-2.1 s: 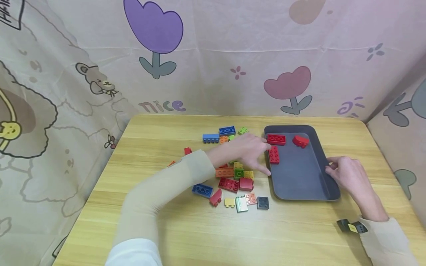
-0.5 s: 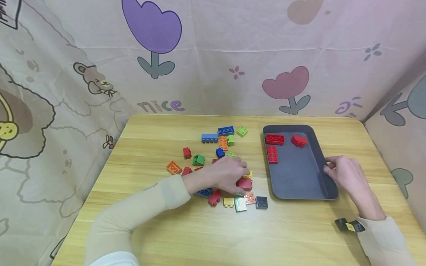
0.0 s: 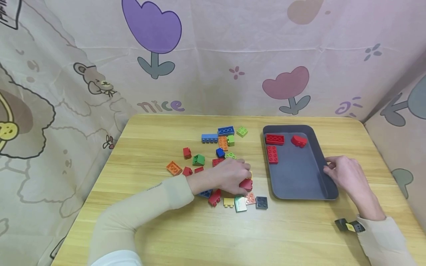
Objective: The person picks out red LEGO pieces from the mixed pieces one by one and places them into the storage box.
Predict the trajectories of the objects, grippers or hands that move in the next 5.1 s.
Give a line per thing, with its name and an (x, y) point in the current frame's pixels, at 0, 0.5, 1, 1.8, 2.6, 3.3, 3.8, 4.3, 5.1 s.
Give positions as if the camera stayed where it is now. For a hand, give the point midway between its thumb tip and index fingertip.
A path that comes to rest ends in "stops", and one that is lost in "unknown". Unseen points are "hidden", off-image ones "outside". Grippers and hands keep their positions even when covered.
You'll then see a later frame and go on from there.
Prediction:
red square LEGO brick: (246, 184) (246, 184) (246, 185) (249, 185) (254, 175) (264, 171) (276, 170) (281, 168) (281, 169)
left hand: (245, 190) (245, 190) (245, 190) (248, 189) (252, 179) (265, 174) (276, 174) stops

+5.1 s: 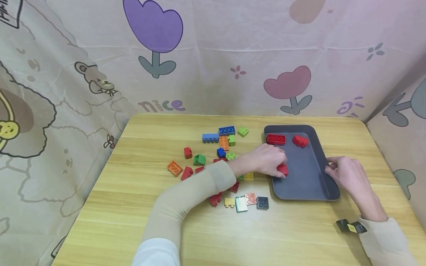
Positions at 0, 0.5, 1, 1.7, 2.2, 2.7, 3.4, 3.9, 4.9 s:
left hand: (279, 175) (279, 176) (279, 176) (278, 177) (278, 176) (274, 173) (259, 169) (246, 169) (228, 188)

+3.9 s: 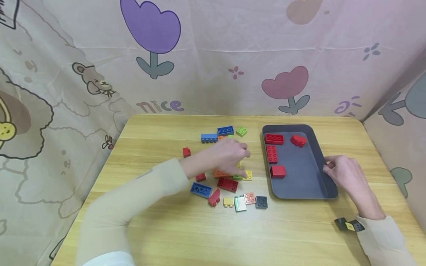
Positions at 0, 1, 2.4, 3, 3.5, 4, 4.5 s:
long red LEGO brick: (228, 185) (228, 185) (230, 184) (231, 185) (231, 183) (233, 178) (241, 174)
left hand: (244, 169) (227, 188) (224, 189) (224, 189) (224, 187) (226, 183) (234, 178)

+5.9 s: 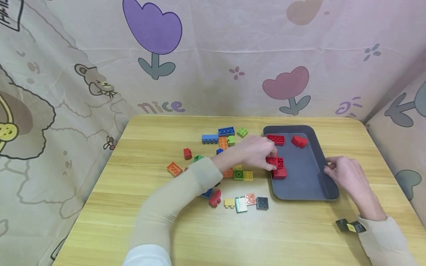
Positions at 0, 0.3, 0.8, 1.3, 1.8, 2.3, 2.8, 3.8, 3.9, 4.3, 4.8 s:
long red LEGO brick: (275, 162) (280, 161) (286, 156) (288, 153) (294, 149) (295, 149) (292, 147) (291, 149) (292, 149) (292, 149) (288, 150)
left hand: (271, 166) (277, 164) (282, 159) (285, 155) (289, 152) stops

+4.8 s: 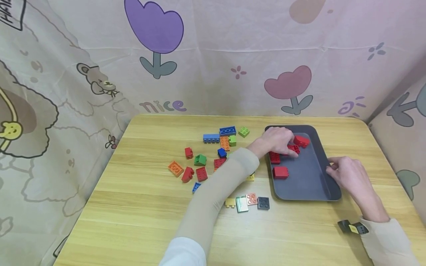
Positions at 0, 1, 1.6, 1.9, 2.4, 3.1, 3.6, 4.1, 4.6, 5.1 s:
left hand: (290, 153) (274, 145) (255, 145) (244, 146) (220, 147) (216, 163) stops

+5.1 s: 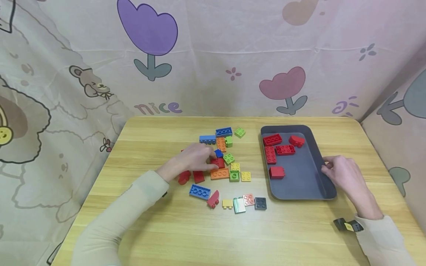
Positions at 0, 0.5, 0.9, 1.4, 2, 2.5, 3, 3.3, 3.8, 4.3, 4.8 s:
red rectangular LEGO piece: (218, 163) (218, 163) (226, 162) (240, 159) (255, 154) (267, 152) (276, 155) (280, 157) (287, 161) (292, 162) (294, 164)
left hand: (213, 166) (213, 167) (221, 166) (235, 162) (250, 157) (263, 157) (272, 159) (275, 159) (282, 164) (286, 164) (289, 166)

